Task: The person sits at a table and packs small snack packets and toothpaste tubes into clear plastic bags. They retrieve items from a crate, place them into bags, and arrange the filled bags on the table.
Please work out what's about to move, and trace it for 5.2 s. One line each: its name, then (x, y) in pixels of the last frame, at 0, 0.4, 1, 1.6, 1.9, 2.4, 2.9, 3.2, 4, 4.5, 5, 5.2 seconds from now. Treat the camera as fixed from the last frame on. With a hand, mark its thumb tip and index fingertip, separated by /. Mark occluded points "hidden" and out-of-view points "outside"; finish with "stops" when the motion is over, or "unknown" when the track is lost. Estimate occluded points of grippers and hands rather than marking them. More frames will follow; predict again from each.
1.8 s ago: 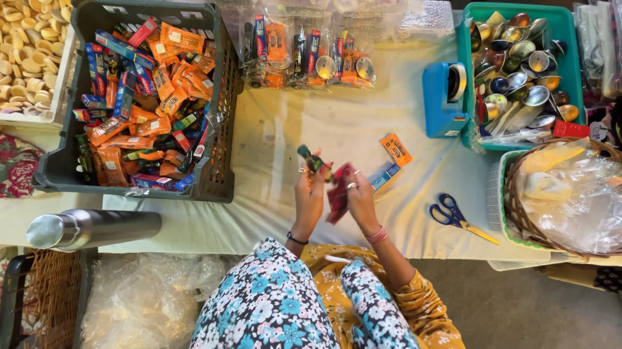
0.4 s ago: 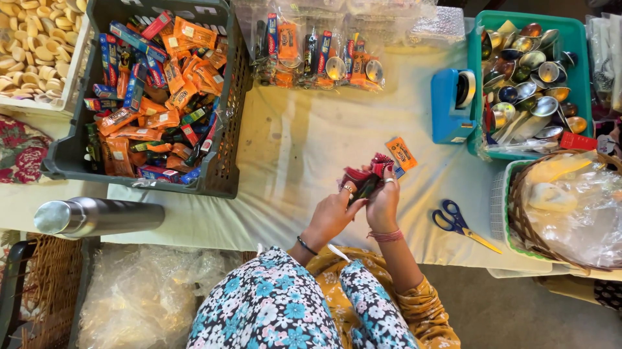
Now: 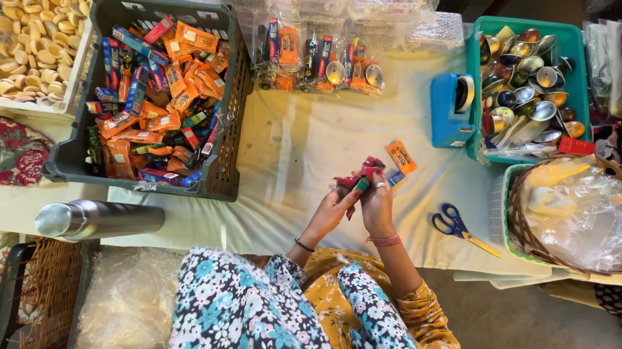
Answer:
small dark green bottle: (360, 186) (373, 192) (342, 163) (328, 168) (345, 177) (358, 187) (332, 175) (334, 177) (333, 179) (334, 171) stops
red patterned cloth: (362, 175) (369, 182) (345, 182) (340, 198) (347, 213) (363, 210) (421, 216) stops
blue and red toothpaste box: (395, 178) (395, 178) (395, 178) (395, 178) (395, 178) (395, 178) (395, 178) (395, 178) (359, 186) (356, 183) (346, 182) (346, 182)
orange sachet: (400, 157) (400, 157) (400, 157) (400, 157) (400, 157) (400, 157) (400, 157) (397, 145) (358, 174) stops
left hand: (354, 189)/(356, 202) (362, 206)/(361, 206) (347, 191)/(334, 163) (338, 167)/(340, 165) (355, 176)/(363, 171) (366, 189)/(365, 178) (343, 172)/(344, 173) (345, 174)/(345, 175) (345, 191)/(330, 165) (364, 210)/(368, 189) stops
right hand: (379, 173)/(367, 172) (402, 169)/(386, 169) (354, 175)/(342, 174) (347, 183)/(338, 188) (355, 181)/(348, 192) (369, 189)/(362, 182) (405, 179)/(425, 168) (394, 154)/(410, 144) (359, 187)/(366, 171) (394, 194)/(395, 186) (545, 278)/(547, 275) (592, 260)/(605, 262)

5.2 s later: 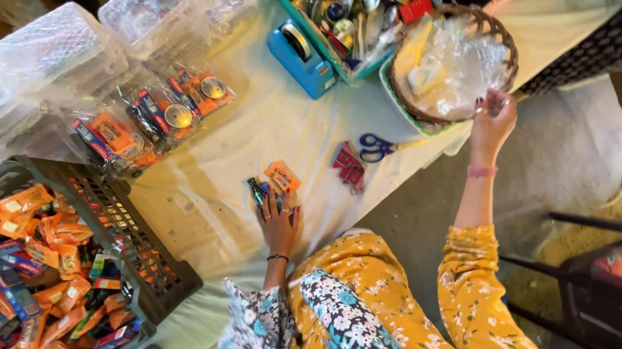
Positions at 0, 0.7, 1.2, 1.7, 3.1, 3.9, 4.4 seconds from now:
small dark green bottle: (257, 192) (257, 192) (257, 192) (257, 192) (257, 192) (267, 143) (229, 179)
clear plastic bag: hidden (492, 62) (506, 56) (500, 76) (201, 225) (220, 217) (226, 219)
left hand: (298, 207)/(287, 190) (294, 209)/(283, 195) (294, 213)/(282, 199) (294, 218)/(282, 203) (219, 226)/(216, 236) (227, 224)/(228, 219) (232, 224)/(233, 221)
right hand: (481, 97)/(490, 91) (501, 65)/(497, 57) (508, 62)/(529, 55) (508, 65)/(515, 62) (264, 206)/(259, 190) (263, 140)/(255, 130) (230, 191)/(211, 179)

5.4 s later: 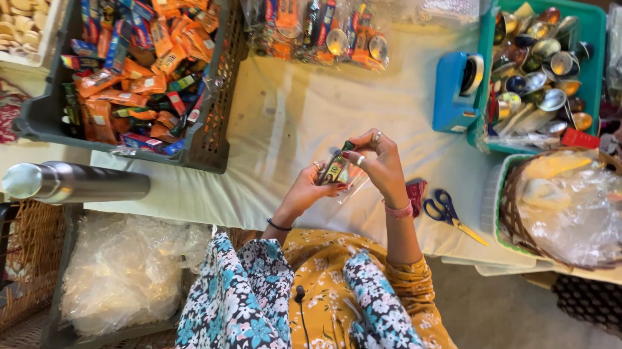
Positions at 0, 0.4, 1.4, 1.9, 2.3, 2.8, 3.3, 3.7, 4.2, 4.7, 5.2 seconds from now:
small dark green bottle: (336, 166) (332, 181) (309, 190) (310, 185) (311, 183) (307, 180) (312, 179) (314, 192) (317, 194) stops
blue and red toothpaste box: hidden hidden (350, 159) (383, 147) (386, 137) (368, 162) (367, 169) (355, 172) (352, 179) (336, 183) (326, 200)
clear plastic bag: (345, 182) (341, 183) (312, 181) (321, 173) (321, 172) (318, 169) (320, 171) (326, 189) (330, 187) stops
left hand: (342, 185)/(341, 172) (344, 185)/(343, 170) (315, 168)/(319, 165) (329, 175)/(327, 173) (327, 176)/(326, 173) (323, 172)/(320, 168) (328, 178)/(331, 170) (333, 183)/(339, 173) (332, 180)/(340, 173) (337, 182)/(344, 182) (327, 176)/(336, 175)
right hand: (349, 154)/(355, 143) (344, 163)/(348, 156) (350, 162)/(357, 149) (392, 144)/(376, 129) (389, 155)/(397, 131) (377, 173)/(368, 154) (375, 175)/(371, 153) (361, 171)/(366, 147) (358, 169)/(362, 151) (343, 174)/(347, 157) (337, 181)/(334, 172)

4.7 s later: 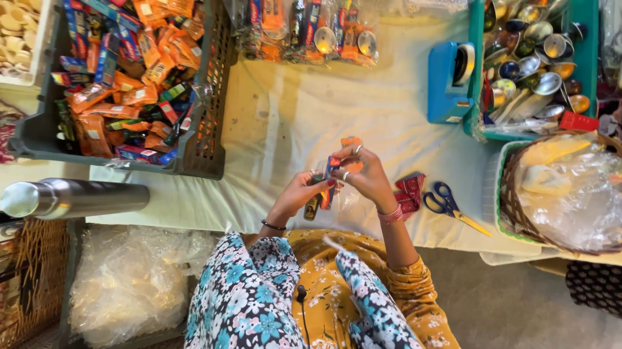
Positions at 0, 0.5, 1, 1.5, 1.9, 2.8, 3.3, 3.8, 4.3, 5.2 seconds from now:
small dark green bottle: (314, 198) (310, 198) (312, 197) (309, 193) (309, 193) (312, 197) (308, 194) (306, 187) (309, 191) (312, 182)
blue and red toothpaste box: (329, 182) (321, 200) (323, 196) (322, 192) (321, 194) (324, 199) (321, 196) (317, 185) (321, 191) (323, 182)
orange sachet: (351, 150) (351, 150) (355, 157) (360, 151) (355, 151) (348, 180) (338, 191) (336, 182) (340, 190) (339, 181)
clear plastic bag: (326, 192) (324, 191) (329, 190) (319, 187) (319, 189) (328, 195) (327, 191) (324, 183) (327, 188) (328, 178)
left hand: (330, 181)/(338, 180) (320, 176)/(329, 175) (326, 183)/(330, 176) (321, 180)/(327, 173) (327, 186)/(329, 177) (328, 194)/(336, 182) (322, 186)/(328, 172) (318, 175)/(322, 161) (324, 182)/(328, 170) (322, 195)/(325, 163)
right hand: (335, 172)/(338, 156) (330, 180)/(326, 171) (359, 144)/(358, 143) (361, 156)/(368, 150) (366, 156)/(367, 141) (352, 176)/(347, 166) (343, 176)/(343, 172) (346, 194)/(344, 186) (340, 180)/(337, 175) (346, 170)/(340, 170)

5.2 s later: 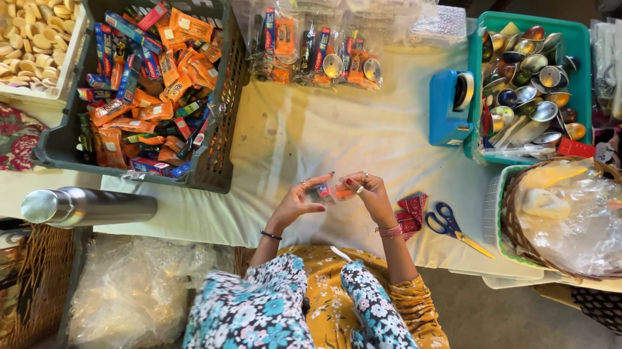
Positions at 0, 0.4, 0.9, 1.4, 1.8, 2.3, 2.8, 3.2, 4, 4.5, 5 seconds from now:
small dark green bottle: (315, 194) (315, 195) (315, 197) (316, 198) (313, 196) (316, 188) (318, 166) (317, 81) (307, 57) (301, 42) (301, 42)
blue and red toothpaste box: (326, 194) (322, 190) (323, 192) (326, 200) (323, 196) (326, 189) (330, 170) (327, 84) (320, 28) (312, 40) (312, 40)
orange sachet: (342, 191) (336, 190) (335, 195) (344, 200) (341, 196) (342, 191) (345, 173) (345, 88) (338, 42) (328, 47) (328, 47)
clear plastic bag: (330, 190) (329, 189) (329, 192) (331, 198) (328, 193) (330, 184) (334, 165) (333, 80) (328, 35) (317, 40) (317, 40)
filled clear bag of toiletries: (276, 34) (276, 34) (276, 34) (276, 34) (276, 34) (276, 34) (276, 34) (276, 34) (276, 34) (247, 33) (242, 18)
left hand: (324, 206)/(328, 176) (319, 188)/(326, 184) (317, 192)/(322, 179) (324, 201)/(325, 188) (318, 202)/(320, 187) (317, 197)/(318, 182) (320, 178)/(320, 164) (318, 91)/(306, 67) (336, 65)/(322, 32) (264, 51)/(243, 30) (255, 30)/(239, 20)
right hand: (349, 182)/(343, 182) (348, 184)/(340, 183) (344, 195)/(336, 191) (346, 192)/(339, 187) (351, 198)/(343, 188) (355, 193)/(352, 183) (359, 175)/(357, 168) (361, 93)/(370, 81) (371, 109)/(372, 96) (388, 175)/(386, 169) (386, 176)/(384, 170)

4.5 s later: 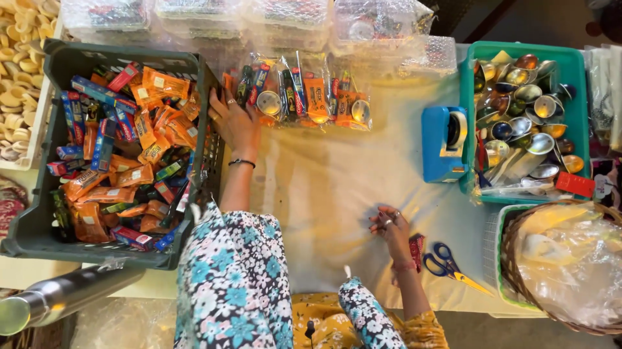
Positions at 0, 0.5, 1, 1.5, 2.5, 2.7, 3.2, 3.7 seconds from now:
filled clear bag of toiletries: (227, 87) (222, 74) (260, 82) (260, 80) (249, 91) stops
left hand: (247, 104)/(223, 86) (235, 87)/(218, 78) (310, 109)/(298, 88) (275, 102)/(262, 78) (233, 180)/(232, 185) (155, 142)/(144, 138) (167, 153)/(165, 150) (175, 169)/(164, 165)

